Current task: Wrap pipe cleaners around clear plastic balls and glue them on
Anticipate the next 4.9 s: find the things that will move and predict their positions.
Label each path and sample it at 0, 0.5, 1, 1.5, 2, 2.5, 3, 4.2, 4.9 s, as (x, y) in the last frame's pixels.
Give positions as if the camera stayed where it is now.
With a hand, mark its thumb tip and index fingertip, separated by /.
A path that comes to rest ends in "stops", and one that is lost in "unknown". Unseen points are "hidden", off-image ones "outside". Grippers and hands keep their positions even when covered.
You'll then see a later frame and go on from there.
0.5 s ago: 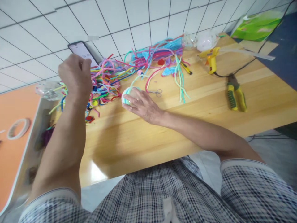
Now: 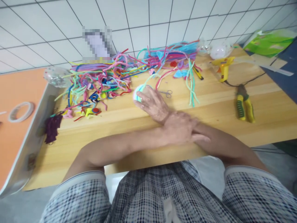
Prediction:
clear plastic ball wrapped with pipe cleaners: (139, 94) (139, 93) (143, 93) (145, 93) (145, 95) (145, 95) (144, 96) (149, 98) (148, 96)
yellow hot glue gun: (224, 66) (224, 66) (224, 66) (224, 66) (224, 66) (224, 66) (224, 66) (222, 66) (199, 83)
left hand: (208, 138)/(194, 121) (184, 125)/(186, 123) (147, 103)/(140, 84) (146, 101)/(141, 83) (147, 102)/(142, 85) (146, 104)/(142, 85) (147, 107)/(142, 85) (152, 110)/(146, 88) (153, 110)/(146, 87)
right hand: (146, 105)/(133, 102) (144, 105)/(132, 101) (146, 104)/(140, 88) (146, 107)/(147, 86) (148, 106)/(148, 90) (149, 103)/(151, 85) (151, 101)/(150, 99) (216, 68)/(220, 67) unknown

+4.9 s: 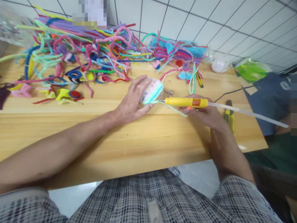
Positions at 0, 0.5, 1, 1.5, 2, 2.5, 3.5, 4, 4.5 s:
yellow hot glue gun: (205, 89) (184, 103) (181, 107) stops

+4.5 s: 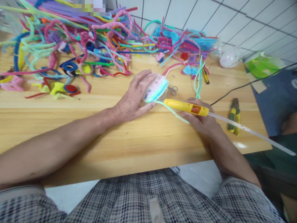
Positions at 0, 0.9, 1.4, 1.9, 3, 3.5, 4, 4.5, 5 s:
yellow hot glue gun: (187, 108) (198, 101) (242, 73) (231, 76) stops
left hand: (156, 109)/(158, 77) (156, 109)/(157, 76) (155, 104)/(156, 74) (155, 106)/(155, 74) (155, 104)/(156, 74) (153, 103)/(155, 74) (153, 101)/(153, 72) stops
right hand: (179, 112)/(179, 109) (188, 106)/(190, 105) (232, 74)/(229, 78) (221, 87)/(234, 92) (161, 92)/(163, 94) (161, 92)/(162, 95) (160, 89)/(161, 90) (159, 89)/(159, 89) (157, 87)/(161, 87)

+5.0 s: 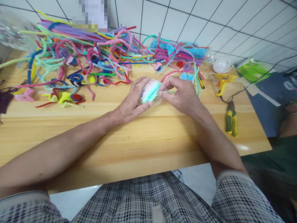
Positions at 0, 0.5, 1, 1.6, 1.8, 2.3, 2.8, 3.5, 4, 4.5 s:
right hand: (156, 93)/(159, 93) (155, 91)/(159, 92) (152, 92)/(160, 89) (154, 95)/(157, 84) (153, 95)/(157, 85) (153, 93)/(157, 84) (153, 93)/(156, 84) (153, 96)/(152, 84) stops

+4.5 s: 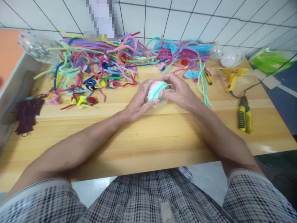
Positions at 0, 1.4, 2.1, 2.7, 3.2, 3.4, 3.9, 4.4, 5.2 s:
clear plastic ball wrapped with pipe cleaners: (158, 92) (157, 92) (157, 92) (156, 91) (154, 89) (152, 88) (151, 88) stops
left hand: (156, 104)/(156, 80) (153, 104)/(152, 80) (153, 104)/(152, 79) (153, 106)/(152, 79) (154, 104)/(152, 79) (154, 103)/(151, 78) (153, 101)/(149, 77) (153, 100)/(150, 77) (150, 98)/(148, 75)
right hand: (160, 95)/(156, 83) (158, 94)/(156, 83) (159, 94)/(154, 82) (157, 94)/(153, 82) (155, 92)/(154, 79) (156, 90)/(159, 83) (158, 94)/(154, 89) (159, 94)/(154, 88) (157, 100)/(149, 86)

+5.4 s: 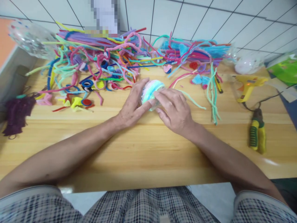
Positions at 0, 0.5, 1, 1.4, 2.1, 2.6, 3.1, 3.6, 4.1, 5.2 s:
right hand: (158, 109)/(150, 94) (160, 108)/(150, 95) (158, 108)/(149, 97) (158, 108)/(149, 97) (160, 108)/(150, 97) (160, 107)/(150, 98) (157, 109)/(151, 96) (157, 110)/(153, 96) (157, 112)/(153, 93) (154, 113)/(149, 98)

